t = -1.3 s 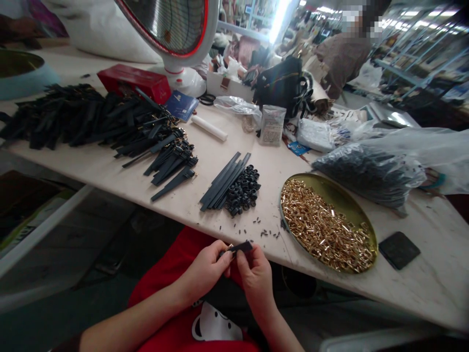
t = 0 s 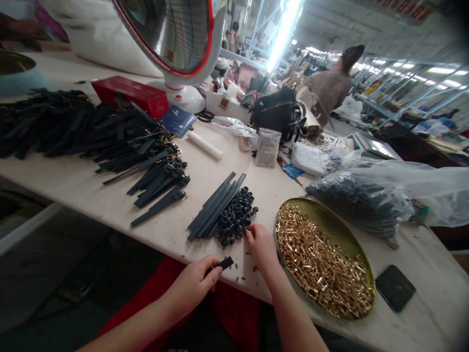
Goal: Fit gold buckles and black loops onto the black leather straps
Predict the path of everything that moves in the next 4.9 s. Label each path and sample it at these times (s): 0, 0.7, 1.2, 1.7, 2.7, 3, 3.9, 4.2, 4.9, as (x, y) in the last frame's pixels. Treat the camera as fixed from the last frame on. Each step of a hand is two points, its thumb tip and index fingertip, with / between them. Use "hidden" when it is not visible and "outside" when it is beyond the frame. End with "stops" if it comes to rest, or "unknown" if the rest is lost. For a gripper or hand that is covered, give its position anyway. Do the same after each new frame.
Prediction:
black leather strap: (221, 266) (223, 292) (220, 305) (209, 302) (204, 343) (200, 348) (169, 198) (155, 210) (155, 210)
small black loop: (246, 231) (233, 298) (226, 320) (215, 315) hidden hidden hidden hidden hidden
left hand: (222, 270)/(221, 280) (229, 310)/(224, 325) (214, 318)/(216, 304) (218, 304)/(213, 305) outside outside (174, 195)/(172, 193) (210, 194)/(206, 196) (215, 236)/(220, 229)
right hand: (246, 231)/(248, 233) (237, 300)/(239, 290) (236, 308)/(223, 313) (220, 302)/(223, 309) (216, 349)/(211, 351) outside (225, 250)/(229, 232) (239, 250)/(236, 241) (249, 238)/(248, 235)

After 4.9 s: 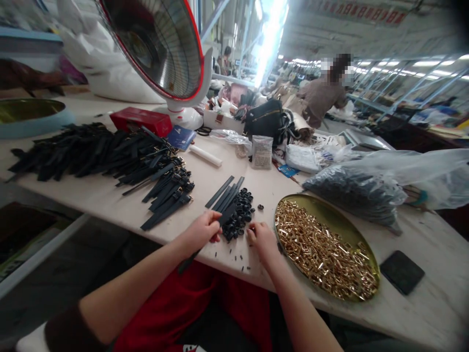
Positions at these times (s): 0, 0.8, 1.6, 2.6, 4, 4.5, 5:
black leather strap: (199, 249) (223, 265) (240, 263) (235, 253) (223, 268) (222, 287) (227, 293)
small black loop: (249, 228) (236, 264) hidden hidden hidden hidden hidden
gold buckle: hidden hidden hidden (244, 263) (235, 262) (230, 282) (223, 294)
left hand: (219, 226)/(223, 221) (221, 272)/(223, 280) (233, 262)/(237, 257) (240, 263)/(239, 266) (223, 271)/(226, 278) (226, 291)/(228, 302) (225, 298)/(221, 310)
right hand: (251, 231)/(250, 228) (236, 263)/(238, 269) (234, 266)/(236, 267) (247, 261)/(250, 267) (238, 259)/(239, 258) (233, 279)/(233, 281) (237, 283)/(232, 289)

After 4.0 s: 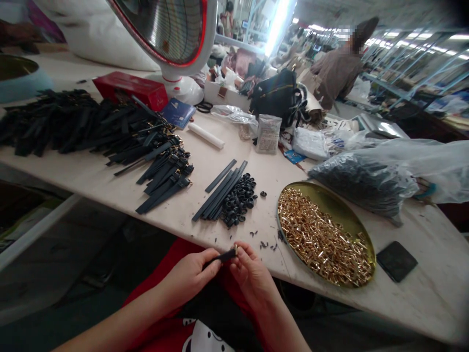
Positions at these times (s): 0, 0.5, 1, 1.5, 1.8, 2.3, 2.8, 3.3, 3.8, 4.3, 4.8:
black leather strap: (224, 257) (221, 276) (227, 282) (229, 272) (235, 269) (232, 235) (235, 234) (224, 257) (223, 265) (221, 263) (224, 277)
small black loop: (263, 195) (263, 195) (263, 195) (263, 195) (263, 195) (262, 193) (245, 232) (234, 251) (230, 261) hidden hidden
gold buckle: (236, 251) (230, 273) (222, 286) (218, 276) (225, 270) hidden hidden hidden (219, 268) (227, 261) (243, 269)
left hand: (223, 261)/(226, 266) (226, 281)/(228, 291) (226, 287)/(221, 298) (224, 277)/(220, 291) (230, 275)/(220, 282) (233, 239)/(235, 244) (234, 236)/(237, 242) (225, 260)/(228, 265) (222, 273)/(231, 261) (227, 264)/(226, 255) (226, 287)/(225, 282)
right hand: (239, 249)/(240, 246) (234, 269)/(233, 269) (238, 273)/(232, 277) (227, 276)/(229, 278) (228, 272)/(233, 274) (265, 193)/(263, 194) (245, 234)/(249, 234) (240, 258)/(244, 254) (230, 265)/(232, 259) (230, 262)/(225, 261) (234, 268)/(238, 268)

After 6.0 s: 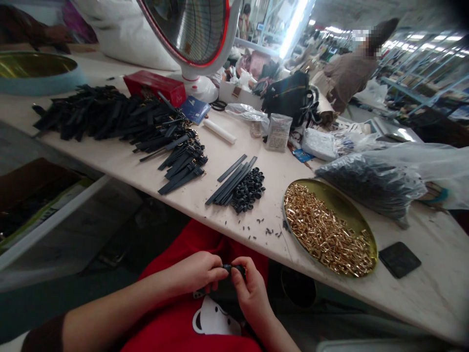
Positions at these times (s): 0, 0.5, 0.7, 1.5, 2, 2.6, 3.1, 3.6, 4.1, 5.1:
black leather strap: (226, 270) (225, 253) (212, 200) (202, 189) (196, 183) stops
black leather strap: (232, 168) (232, 168) (232, 168) (229, 161) (222, 233) (242, 213) (247, 236) (246, 234) (250, 215) (240, 231)
small black loop: hidden hidden hidden hidden (258, 194) (250, 209) (253, 232) hidden hidden hidden
gold buckle: (240, 269) (227, 215) (223, 198) (213, 180) (208, 170) stops
gold buckle: hidden hidden hidden hidden hidden hidden hidden hidden (280, 206) (247, 224)
left hand: (227, 274)/(224, 282) (226, 255)/(223, 264) (211, 200)/(211, 202) (225, 162)/(222, 163) (244, 209)/(241, 210) (246, 211)/(242, 220) (250, 239)/(254, 235) (247, 238)/(244, 247) (255, 217)/(254, 222) (244, 232)/(241, 240)
right hand: (235, 271)/(233, 270) (227, 256)/(223, 242) (232, 220)/(238, 203) (261, 213)/(257, 208) (258, 194)/(256, 193) (252, 206)/(253, 213) (254, 234)/(255, 229) (297, 203)/(296, 207) (284, 207)/(283, 211) (250, 224)/(249, 224)

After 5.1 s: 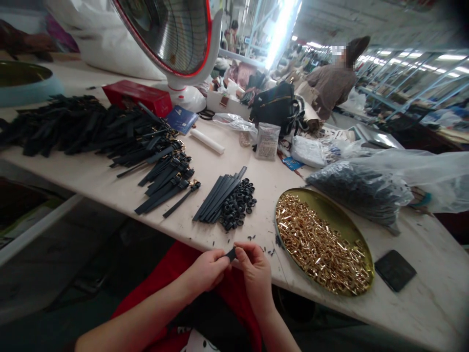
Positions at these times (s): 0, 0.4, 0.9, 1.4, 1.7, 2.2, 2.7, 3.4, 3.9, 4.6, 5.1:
black leather strap: (229, 255) (229, 265) (225, 265) (232, 262) (233, 264) (233, 289) (230, 260) (225, 244) (223, 253) (225, 267) (228, 264)
small black loop: hidden hidden hidden hidden hidden hidden hidden (249, 217) (232, 250) (230, 266) (235, 262)
gold buckle: (236, 248) (235, 256) (230, 261) (225, 264) (225, 270) (224, 288) hidden hidden hidden hidden hidden
left hand: (232, 259)/(229, 268) (233, 271)/(227, 280) (230, 268)/(232, 277) (231, 267)/(226, 276) (232, 269)/(225, 283) (229, 294)/(220, 307) (229, 265)/(229, 263) (226, 247)/(224, 257) (222, 255)/(222, 263) (222, 269)/(218, 281) (227, 265)/(227, 277)
right hand: (239, 249)/(238, 247) (238, 255)/(237, 260) (235, 258)/(237, 254) (233, 263)/(231, 258) (237, 261)/(231, 264) (228, 292)/(232, 294) (248, 235)/(244, 237) (248, 217)/(250, 217) (238, 246)/(233, 251) (234, 262)/(233, 264) (239, 255)/(235, 257)

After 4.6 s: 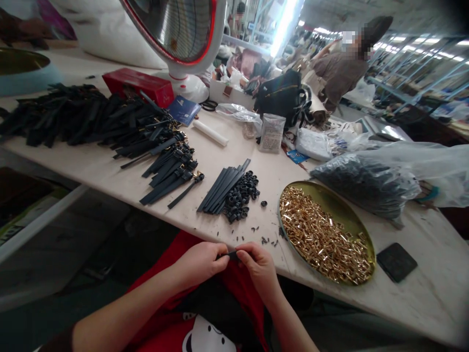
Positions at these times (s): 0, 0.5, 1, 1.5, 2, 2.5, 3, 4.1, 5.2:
black leather strap: (230, 255) (233, 252) (232, 264) (225, 275) (223, 271) (226, 277) (218, 314) (200, 205) hidden
gold buckle: hidden hidden (230, 265) (226, 272) (230, 269) (243, 274) hidden (213, 203) hidden
left hand: (227, 257)/(224, 268) (232, 254)/(232, 265) (228, 268)/(233, 259) (224, 276)/(218, 275) (230, 273)/(225, 271) (229, 281)/(229, 276) (220, 318)/(221, 311) (197, 205)/(195, 211) (209, 204)/(201, 202)
right hand: (239, 251)/(238, 252) (244, 245)/(239, 247) (242, 260)/(236, 260) (239, 269)/(234, 278) (234, 269)/(231, 278) (234, 274)/(234, 276) (228, 313)/(224, 315) (220, 225)/(227, 208) (261, 208)/(257, 209)

